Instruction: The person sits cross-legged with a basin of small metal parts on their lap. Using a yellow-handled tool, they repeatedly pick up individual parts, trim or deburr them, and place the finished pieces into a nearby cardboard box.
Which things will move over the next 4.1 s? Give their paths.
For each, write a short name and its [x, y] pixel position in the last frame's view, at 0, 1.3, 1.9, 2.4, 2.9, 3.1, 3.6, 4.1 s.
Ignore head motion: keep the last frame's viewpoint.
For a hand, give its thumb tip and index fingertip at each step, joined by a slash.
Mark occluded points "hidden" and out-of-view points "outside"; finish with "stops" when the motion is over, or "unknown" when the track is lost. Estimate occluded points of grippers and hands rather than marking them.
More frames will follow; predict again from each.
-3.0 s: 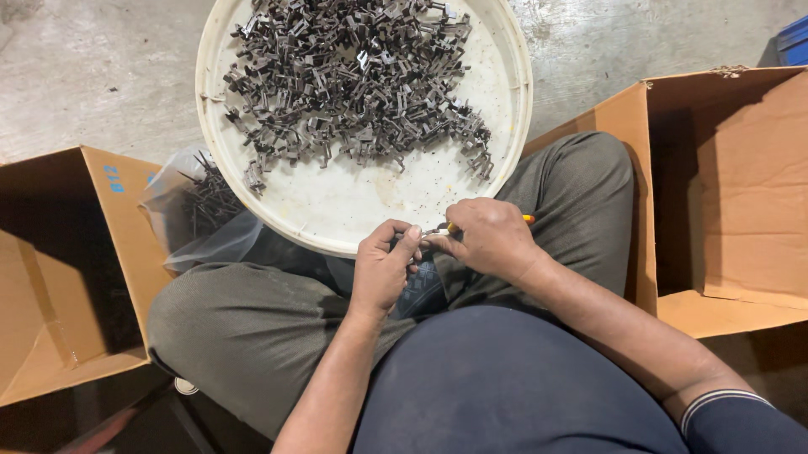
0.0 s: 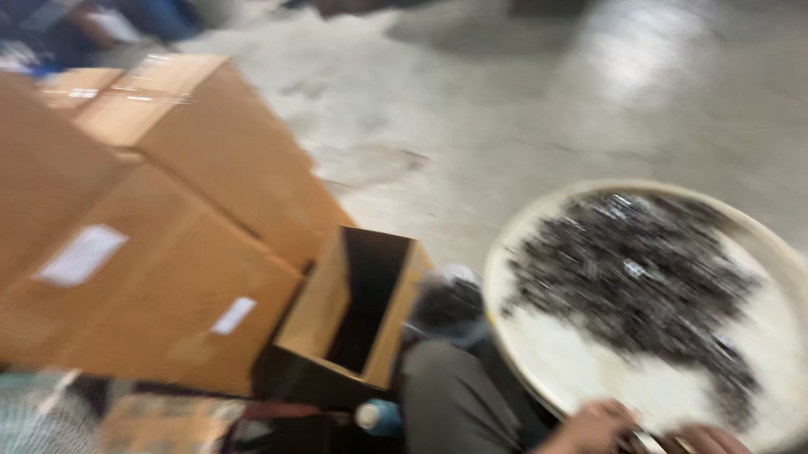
yellow-handled knife: [659, 445] [701, 440] [668, 435] [680, 413] [673, 426] [655, 432] [656, 429] [662, 433]
left hand: [640, 411]/[636, 422] [640, 410]/[628, 429] [635, 402]/[627, 426] [647, 416]/[641, 424] [625, 394]/[628, 409] [627, 395]/[631, 406] [629, 398]/[631, 409] [634, 402]/[635, 414]
right hand: [665, 429]/[681, 425] [648, 433]/[677, 431] [643, 436]/[667, 439] [656, 407]/[647, 405] [640, 450]/[657, 412] [624, 448]/[660, 432] [625, 449]/[672, 440] [625, 452]/[673, 442]

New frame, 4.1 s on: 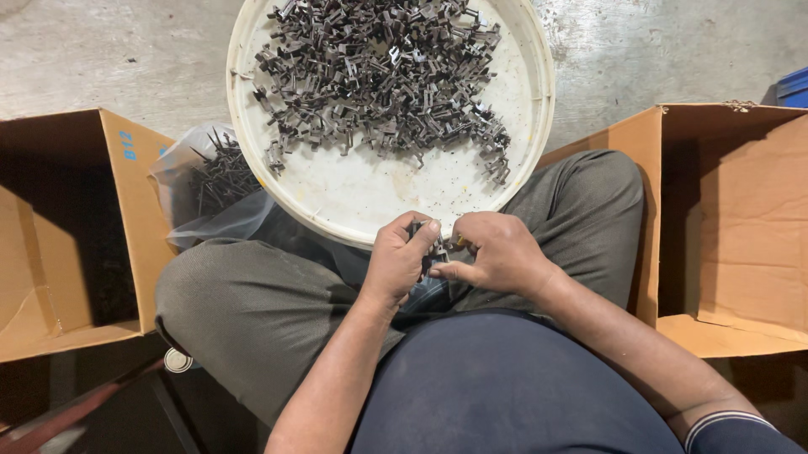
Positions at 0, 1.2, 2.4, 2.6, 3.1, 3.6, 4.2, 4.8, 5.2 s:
right hand: [435, 273]/[470, 245] [435, 276]/[469, 252] [434, 270]/[466, 255] [434, 269]/[469, 245] [435, 270]/[471, 248] [435, 272]/[470, 248] [436, 269]/[465, 246] [444, 286]/[472, 250] [446, 286]/[472, 256]

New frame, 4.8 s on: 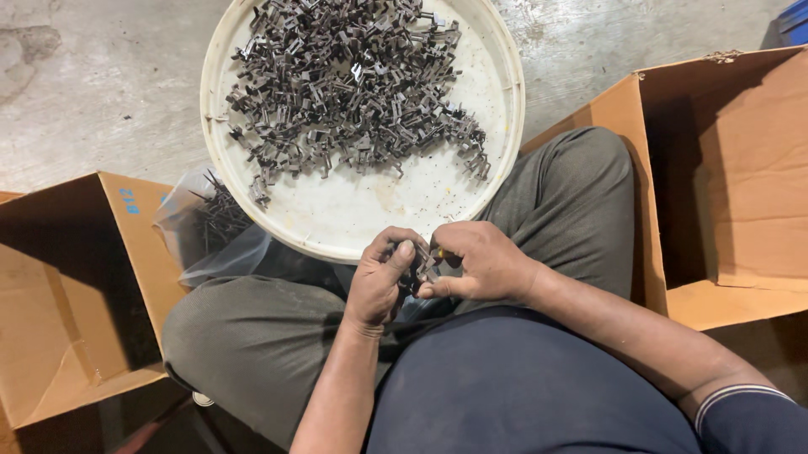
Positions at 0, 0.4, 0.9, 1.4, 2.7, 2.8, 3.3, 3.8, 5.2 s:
yellow-handled knife: [441, 253] [443, 256] [445, 257] [448, 230] [451, 233] [453, 231] [481, 192] [506, 158] [464, 227]
small dark metal clip: [425, 260] [427, 262] [420, 261] [429, 232] [425, 235] [425, 234] [382, 241] hidden hidden
small dark metal clip: hidden hidden hidden hidden hidden hidden hidden [486, 165] [426, 238]
handful of dark metal clips: [409, 279] [412, 281] [406, 281] [413, 273] [413, 274] [414, 274] [379, 264] [361, 257] [417, 287]
left hand: [408, 245]/[418, 244] [411, 247]/[418, 243] [405, 241]/[411, 241] [410, 238]/[418, 242] [406, 241]/[415, 243] [403, 242]/[414, 244] [337, 236]/[370, 222] [332, 230]/[341, 219] [402, 240]/[414, 233]
right hand: [425, 299]/[451, 256] [426, 300]/[452, 263] [425, 292]/[442, 258] [420, 251]/[458, 238] [420, 259]/[448, 239] [424, 259]/[444, 231] [401, 264]/[396, 237] [497, 166]/[504, 159] [444, 236]/[438, 228]

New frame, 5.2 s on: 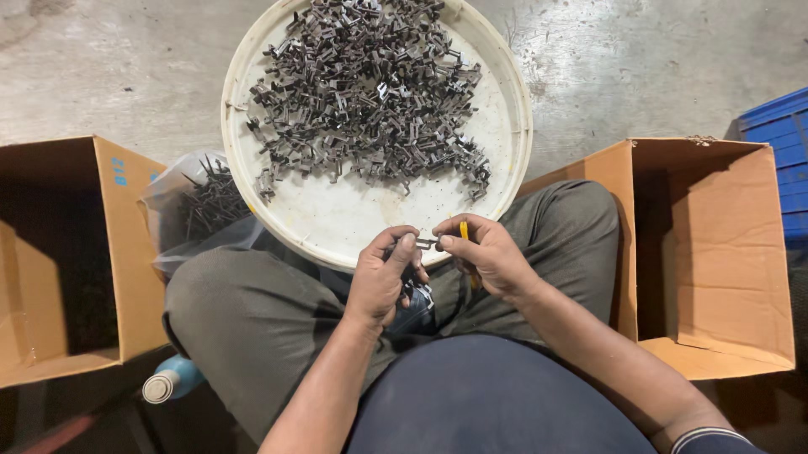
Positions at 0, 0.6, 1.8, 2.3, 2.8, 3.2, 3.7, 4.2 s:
yellow-handled knife: [466, 237] [459, 247] [475, 258] [481, 247] stops
left hand: [409, 238]/[419, 234] [412, 237]/[416, 234] [423, 244]/[423, 240] [426, 240]/[428, 246] [429, 244]/[430, 249] [430, 246]/[430, 251] [431, 244]/[431, 249] [424, 242]/[427, 249]
right hand: [447, 242]/[441, 235] [434, 263]/[454, 246] [434, 262]/[462, 259] [441, 252]/[470, 249] stops

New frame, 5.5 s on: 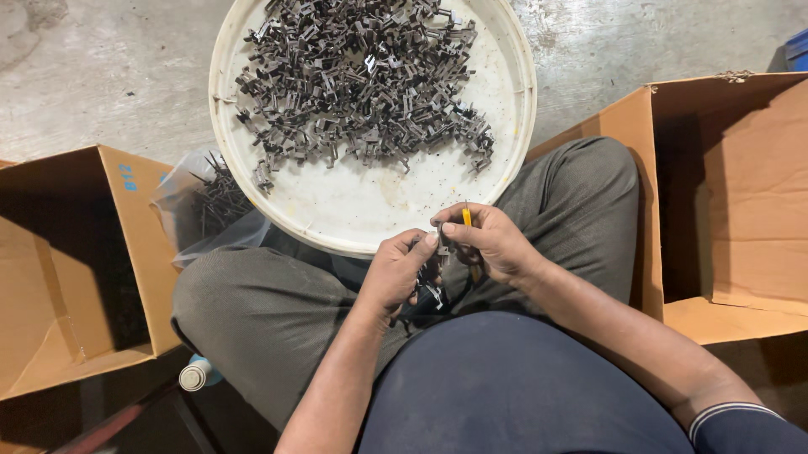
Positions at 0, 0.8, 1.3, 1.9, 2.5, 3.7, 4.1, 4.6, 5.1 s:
yellow-handled knife: [468, 224] [455, 233] [447, 246] [448, 251] [445, 246] [442, 247] [445, 245] [455, 248] [450, 255]
small dark metal clip: [441, 241] [425, 252] [429, 258] [430, 259] [426, 249] [425, 255] [422, 251] [429, 255] [433, 260]
handful of dark metal clips: [427, 285] [413, 276] [416, 275] [418, 277] [416, 267] [415, 276] stops
left hand: [433, 233]/[439, 253] [416, 225]/[416, 234] [422, 229]/[421, 240] [424, 231]/[424, 242] [417, 226]/[417, 236] [418, 232]/[418, 242] [411, 229]/[417, 234] [417, 236]/[420, 234] [423, 241]/[426, 236]
right hand: [446, 227]/[439, 222] [436, 267]/[439, 230] [426, 283]/[459, 252] [427, 285]/[461, 256] [451, 249]/[439, 236] [444, 242]/[438, 234] [452, 238]/[443, 233] [433, 296]/[453, 250] [427, 294]/[460, 261]

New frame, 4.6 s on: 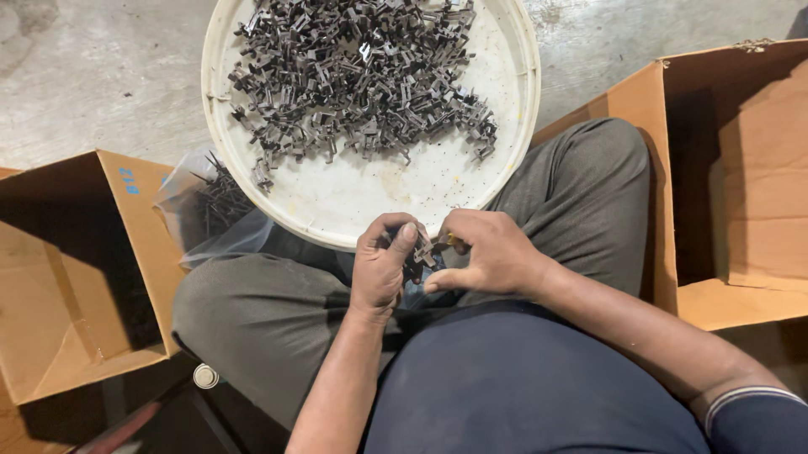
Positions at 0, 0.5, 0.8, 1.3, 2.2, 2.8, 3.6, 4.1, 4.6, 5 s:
yellow-handled knife: [451, 240] [447, 247] [442, 246] [454, 229] [474, 233] [452, 239] [470, 228] [505, 243] [505, 229] [460, 221]
small dark metal clip: [424, 247] [429, 252] [430, 252] [428, 239] [433, 234] [433, 236] [431, 225] [366, 293] hidden hidden
handful of dark metal clips: [412, 267] [413, 267] [414, 270] [417, 271] [421, 271] [421, 274] [421, 265] [339, 292] [14, 318] hidden
left hand: [411, 229]/[415, 226] [418, 234]/[421, 228] [419, 231]/[421, 226] [424, 229]/[431, 237] [420, 227]/[427, 243] [418, 231]/[425, 245] [399, 222]/[419, 232] [307, 240]/[312, 245] outside [162, 347]/[168, 327]
right hand: [429, 290]/[450, 242] [423, 288]/[457, 252] [425, 287]/[455, 253] [426, 258]/[443, 231] [419, 249]/[459, 242] [421, 254]/[459, 242] [439, 245]/[439, 217] [478, 228]/[475, 217] [493, 228]/[486, 201] [455, 237]/[451, 210]

